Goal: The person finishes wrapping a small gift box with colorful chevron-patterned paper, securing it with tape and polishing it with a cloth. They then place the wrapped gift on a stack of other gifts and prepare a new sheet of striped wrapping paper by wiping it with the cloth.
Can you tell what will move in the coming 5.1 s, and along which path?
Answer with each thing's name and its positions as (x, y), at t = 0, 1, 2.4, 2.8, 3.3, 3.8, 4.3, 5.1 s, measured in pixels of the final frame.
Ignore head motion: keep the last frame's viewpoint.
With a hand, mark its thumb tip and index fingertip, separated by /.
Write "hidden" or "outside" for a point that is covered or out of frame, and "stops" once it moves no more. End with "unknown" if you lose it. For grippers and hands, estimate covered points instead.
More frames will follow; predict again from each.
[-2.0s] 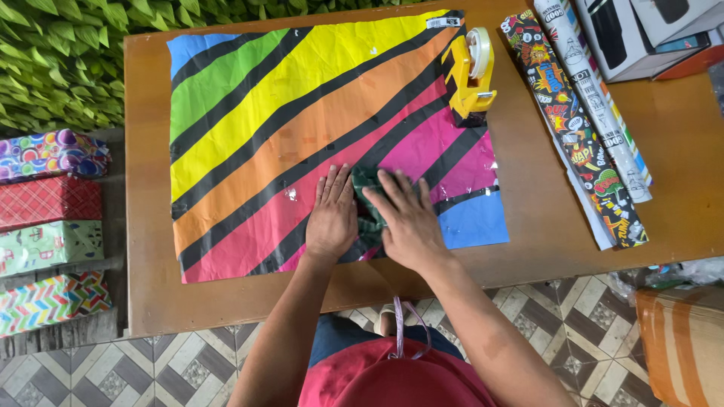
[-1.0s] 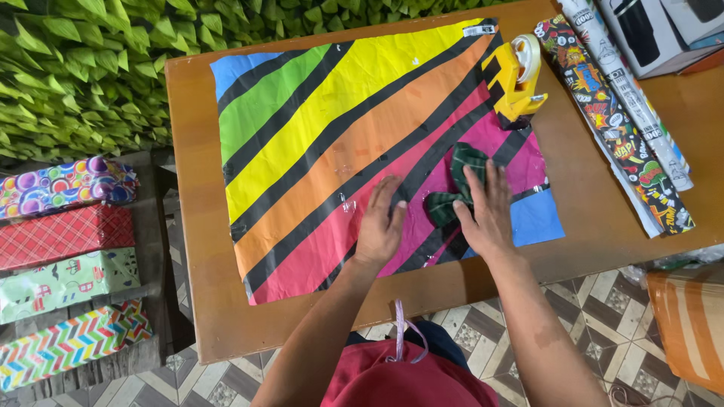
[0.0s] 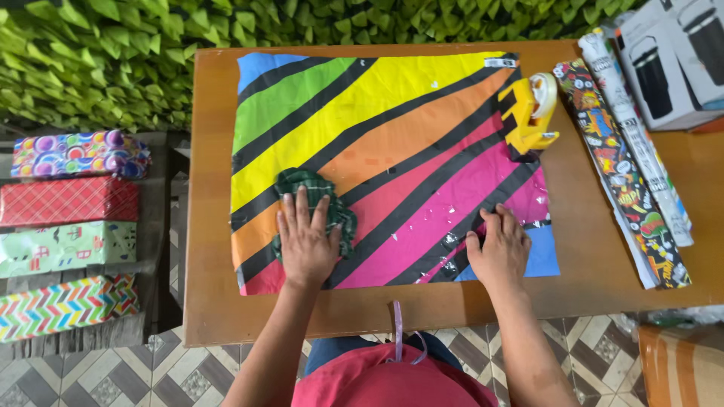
rainbow-striped wrapping paper sheet with white back: (387, 167) (387, 167) (374, 201) (378, 191) stops
dark green plaid cloth: (311, 211) (284, 205) (239, 211) (209, 210) (395, 184) (377, 122) (431, 79) (428, 106)
left hand: (338, 227)/(324, 197) (305, 228)/(286, 205) (380, 258)/(370, 215) (255, 209)/(233, 177) (415, 214)/(435, 187) (397, 141)/(399, 106) (444, 109)/(457, 70) (439, 132)/(446, 99)
right hand: (470, 233)/(483, 210) (410, 211)/(408, 183) (439, 244)/(457, 212) (413, 228)/(423, 194) (441, 204)/(446, 172) (491, 187)/(492, 163) (498, 189)/(503, 158) (481, 180)/(484, 153)

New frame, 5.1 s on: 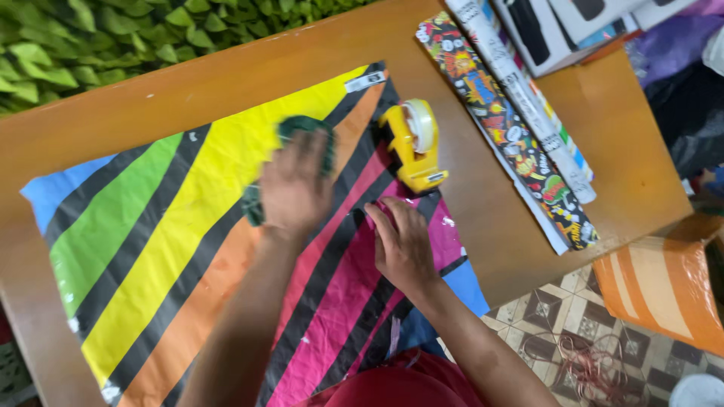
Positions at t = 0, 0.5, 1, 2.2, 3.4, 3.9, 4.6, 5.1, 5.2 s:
dark green plaid cloth: (292, 164) (75, 220) (100, 234) (163, 259) (398, 263) (400, 255) (410, 229) (451, 112) (420, 145)
yellow tape dispenser: (413, 147) (413, 147) (413, 147) (413, 147) (436, 160) (300, 234) (295, 231) stops
left hand: (320, 183)/(315, 140) (129, 210)/(101, 174) (149, 247)/(138, 211) (200, 272)/(193, 242) (403, 295)/(401, 262) (352, 315)/(326, 289) (411, 290)/(390, 264) (433, 265)/(398, 243) (432, 264)/(398, 242)
right hand: (380, 230)/(372, 205) (354, 242)/(351, 216) (295, 268)/(292, 242) (268, 288)/(265, 263) (435, 212)/(460, 195) (326, 291)/(333, 251) (426, 251)/(398, 229) (439, 123)/(433, 95) (413, 178)/(404, 151)

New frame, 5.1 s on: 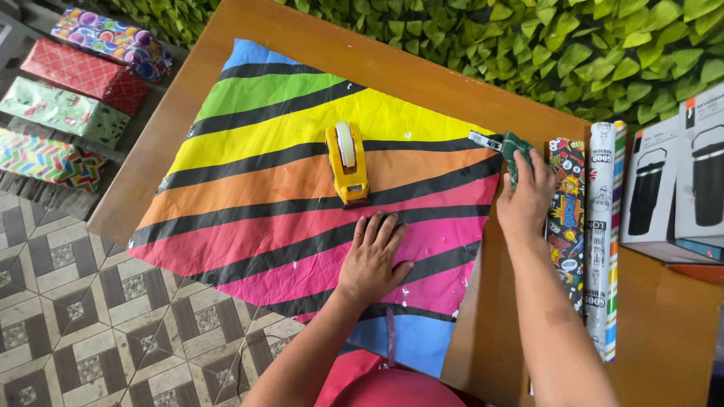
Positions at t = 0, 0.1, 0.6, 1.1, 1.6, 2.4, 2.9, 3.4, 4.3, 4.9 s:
rainbow-striped wrapping paper sheet with white back: (326, 203) (326, 203) (326, 203) (326, 203) (326, 203) (326, 203) (326, 203) (326, 203) (326, 203) (300, 187)
dark green plaid cloth: (518, 161) (474, 160) (527, 132) (510, 140) (490, 151) (435, 169) (524, 173) (554, 199) stops
yellow tape dispenser: (347, 163) (347, 163) (347, 163) (347, 163) (347, 163) (347, 163) (347, 163) (343, 154) (514, 210) (513, 210)
left hand: (412, 264)/(402, 224) (412, 263)/(402, 223) (414, 262)/(405, 219) (413, 260)/(404, 219) (410, 259)/(400, 220) (407, 261)/(396, 221) (406, 261)/(398, 225) (349, 279)/(358, 248) (338, 280)/(353, 249) (408, 344)/(424, 318)
right hand: (505, 172)/(516, 147) (453, 194)/(461, 165) (513, 144)/(528, 124) (491, 154)/(501, 128) (469, 174)/(479, 146) (438, 208)/(436, 180) (485, 196)/(513, 164) (328, 186)/(348, 168) (487, 235)/(514, 235) (484, 275)/(504, 269)

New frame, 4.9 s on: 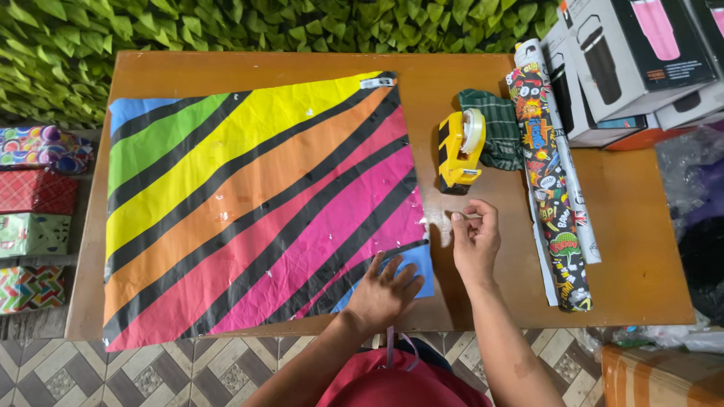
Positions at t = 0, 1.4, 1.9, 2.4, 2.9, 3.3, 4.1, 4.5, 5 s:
rainbow-striped wrapping paper sheet with white back: (262, 209) (200, 104) (263, 172) (269, 169) stops
dark green plaid cloth: (494, 130) (494, 130) (494, 130) (494, 130) (494, 130) (494, 130) (494, 130) (483, 120) (348, 179)
yellow tape dispenser: (460, 150) (460, 150) (460, 150) (464, 154) (474, 136) (362, 160) (443, 132) stops
left hand: (417, 303)/(421, 275) (54, 192)/(52, 201) (99, 236)/(67, 237) (408, 275)/(414, 230) (428, 273)/(432, 223) (426, 272)/(421, 222) (432, 268)/(433, 219) (415, 236)/(412, 211) (314, 194)/(311, 173)
right hand: (455, 217)/(470, 205) (259, 216)/(242, 175) (330, 217)/(330, 187) (453, 187)/(496, 172) (458, 169)/(483, 153) (374, 189)/(390, 163) (436, 169)/(461, 150) (480, 152)/(495, 127) (358, 224)/(360, 195)

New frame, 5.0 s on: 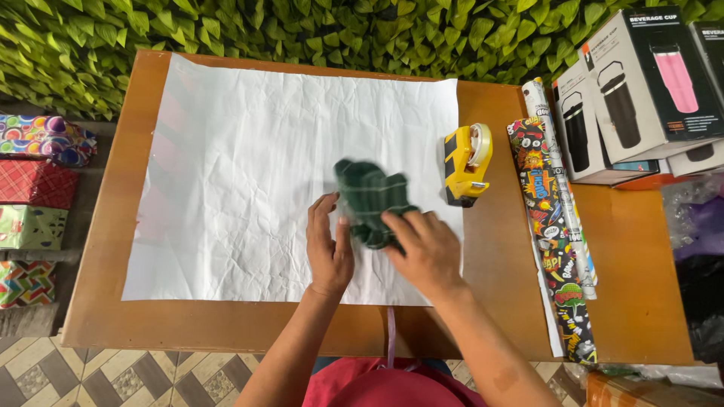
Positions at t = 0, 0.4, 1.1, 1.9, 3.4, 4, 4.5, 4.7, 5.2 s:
dark green plaid cloth: (373, 201) (395, 268) (459, 264) (448, 248) (383, 227) (339, 215) (156, 207) (246, 196) (237, 214)
left hand: (348, 218)/(345, 197) (337, 239)/(342, 211) (352, 269)/(348, 231) (333, 266)/(332, 233) (305, 259)/(303, 228) (357, 254)/(360, 219) (168, 228)/(178, 208) (236, 225)/(246, 210) (237, 247)/(235, 211)
right hand: (386, 249)/(392, 222) (347, 250)/(345, 222) (441, 261)/(427, 236) (438, 245)/(446, 221) (352, 222)/(369, 197) (384, 236)/(386, 212) (351, 237)/(362, 215) (356, 239)/(367, 215) (286, 246)/(289, 215)

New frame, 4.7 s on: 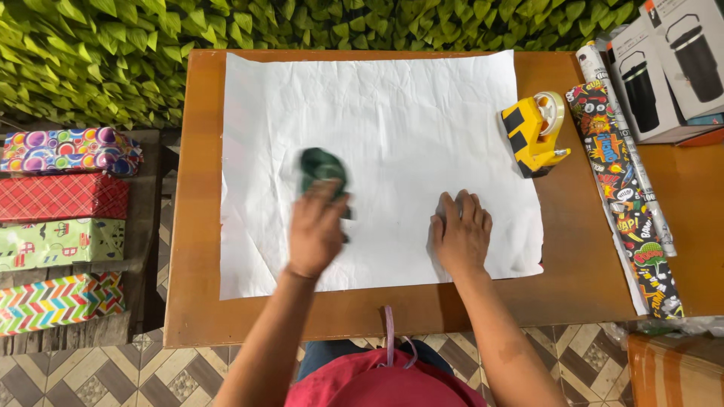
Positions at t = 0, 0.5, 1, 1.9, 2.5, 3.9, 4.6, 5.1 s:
dark green plaid cloth: (324, 187) (305, 207) (310, 186) (426, 169) (230, 103) (382, 93) (459, 56) (430, 76)
left hand: (333, 214)/(344, 199) (324, 238)/(320, 202) (313, 223)/(319, 187) (435, 184)/(459, 161) (254, 114)/(247, 81) (389, 122)/(406, 88) (457, 82)/(482, 50) (425, 109)/(442, 74)
right hand: (437, 220)/(447, 196) (369, 233)/(372, 202) (375, 223)/(384, 189) (465, 174)/(462, 143) (409, 181)/(410, 154) (462, 186)/(468, 158) (482, 187)/(483, 160) (478, 186)/(479, 161)

